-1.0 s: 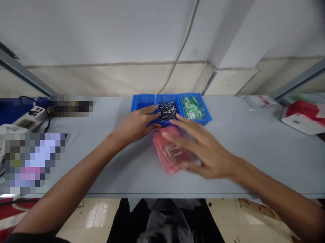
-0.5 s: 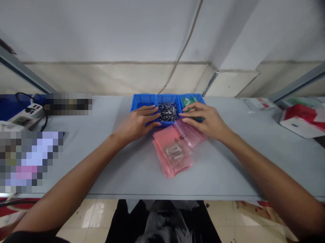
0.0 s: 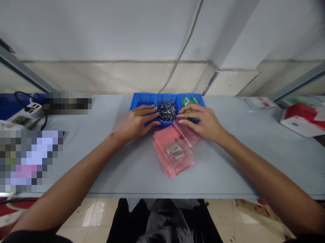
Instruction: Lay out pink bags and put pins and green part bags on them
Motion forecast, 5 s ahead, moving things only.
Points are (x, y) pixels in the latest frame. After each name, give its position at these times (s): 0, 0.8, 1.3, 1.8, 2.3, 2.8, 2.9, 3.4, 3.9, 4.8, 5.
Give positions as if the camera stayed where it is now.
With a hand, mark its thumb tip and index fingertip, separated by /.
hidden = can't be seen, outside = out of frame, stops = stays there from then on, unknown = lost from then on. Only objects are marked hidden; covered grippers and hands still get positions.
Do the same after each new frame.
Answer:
stack of pink plastic bags: (174, 150) (174, 150) (172, 153) (175, 155) (169, 157) (165, 152) (165, 152) (165, 152) (165, 152) (146, 145) (144, 145)
left hand: (160, 124)/(161, 115) (159, 121)/(162, 116) (156, 151)/(154, 140) (168, 147)/(169, 136) (162, 147)/(160, 130) (146, 125)/(152, 117) (155, 121)/(160, 115) (156, 122)/(161, 115) (157, 122)/(161, 114) (136, 137)/(130, 130) (135, 141)/(130, 130)
right hand: (180, 121)/(176, 118) (185, 120)/(180, 122) (178, 158)/(173, 142) (166, 180)/(181, 151) (172, 180)/(157, 142) (170, 172)/(159, 125) (179, 128)/(173, 115) (181, 123)/(174, 120) (180, 124)/(175, 119) (157, 164)/(143, 138) (152, 162)/(140, 136)

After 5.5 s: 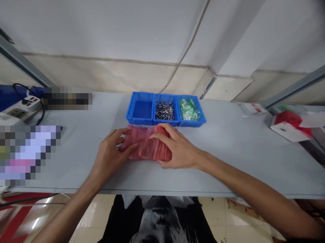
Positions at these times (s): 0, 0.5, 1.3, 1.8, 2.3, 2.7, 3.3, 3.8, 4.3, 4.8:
stack of pink plastic bags: (146, 143) (146, 141) (146, 141) (147, 141) (149, 141) (152, 142) (157, 142) (161, 143) stops
left hand: (138, 143)/(132, 131) (133, 157)/(138, 140) (140, 155)/(145, 146) (145, 156)/(149, 145) (149, 157)/(153, 145) (152, 157)/(156, 143) (161, 157)/(163, 147) (171, 160)/(172, 148) (167, 157)/(170, 148) (169, 158)/(170, 148)
right hand: (159, 162)/(150, 137) (156, 159)/(149, 137) (155, 159)/(145, 136) (154, 158)/(147, 131) (158, 157)/(151, 131) (162, 160)/(157, 134) (169, 157)/(166, 136) (178, 160)/(172, 136) (179, 157)/(173, 140) (187, 151)/(181, 141)

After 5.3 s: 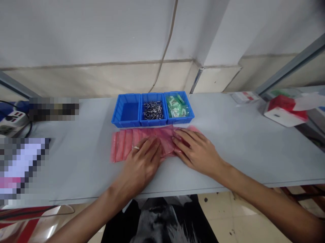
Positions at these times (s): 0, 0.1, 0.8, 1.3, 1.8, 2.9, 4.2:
left hand: (163, 157)/(163, 148) (165, 156)/(163, 146) (175, 155)/(171, 142) (177, 155)/(181, 149) (185, 154)/(186, 146) (180, 154)/(185, 144) (162, 156)/(168, 151)
right hand: (175, 150)/(172, 139) (175, 160)/(171, 136) (194, 154)/(183, 144) (193, 145)/(186, 136) (205, 151)/(198, 141) (193, 154)/(188, 140) (189, 151)/(183, 143)

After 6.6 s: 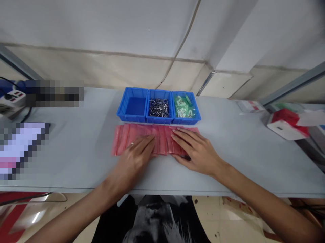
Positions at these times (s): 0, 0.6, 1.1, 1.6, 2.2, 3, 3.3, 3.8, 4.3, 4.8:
stack of pink plastic bags: (156, 140) (158, 140) (160, 139) (162, 139) (165, 140) (168, 139) (167, 139) (157, 138) stops
left hand: (155, 152)/(158, 140) (150, 154)/(155, 147) (139, 154)/(146, 149) (131, 153)/(138, 144) (137, 153)/(141, 144) (127, 153)/(137, 141) (155, 160)/(164, 143) (158, 153)/(165, 139) (161, 152)/(166, 136) (166, 152)/(175, 140)
right hand: (174, 154)/(172, 135) (162, 156)/(161, 135) (160, 151)/(156, 139) (159, 151)/(155, 140) (152, 150)/(148, 140) (147, 153)/(140, 142) (190, 155)/(185, 139) (178, 152)/(172, 139) (174, 151)/(171, 135) (183, 151)/(182, 135)

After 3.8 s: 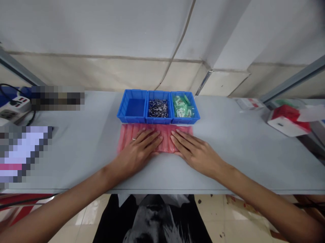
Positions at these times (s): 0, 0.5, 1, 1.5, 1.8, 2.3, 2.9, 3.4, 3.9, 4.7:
handful of metal pins: hidden hidden hidden hidden hidden hidden hidden (155, 107) (158, 96) (163, 89)
left hand: (158, 153)/(165, 139) (161, 151)/(166, 136) (166, 152)/(175, 139) (165, 155)/(171, 140) (141, 151)/(147, 137) (133, 152)/(142, 137) (149, 120)/(154, 115) (149, 119)/(151, 115) (149, 120)/(152, 115) (143, 113)/(147, 112)
right hand: (178, 151)/(172, 139) (175, 150)/(170, 135) (183, 151)/(181, 134) (179, 150)/(177, 133) (169, 151)/(168, 134) (159, 151)/(158, 136) (156, 113)/(156, 111) (157, 110)/(153, 104) (158, 102)/(158, 101) (157, 90)/(159, 91)

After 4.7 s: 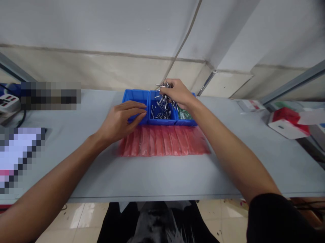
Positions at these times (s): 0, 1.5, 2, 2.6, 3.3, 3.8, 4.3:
handful of metal pins: (166, 90) (141, 130) (144, 130) (158, 131) (159, 130) (164, 131) (164, 131)
left hand: (146, 115)/(149, 114) (123, 148)/(130, 142) (130, 149)/(137, 143) (135, 147)/(141, 142) (142, 144)/(149, 140) (149, 122)/(153, 116) (150, 120)/(154, 117)
right hand: (160, 90)/(161, 91) (142, 131)/(137, 133) (148, 130)/(143, 132) (166, 131)/(157, 132) (163, 133)/(158, 134) (166, 112)/(163, 107) unknown

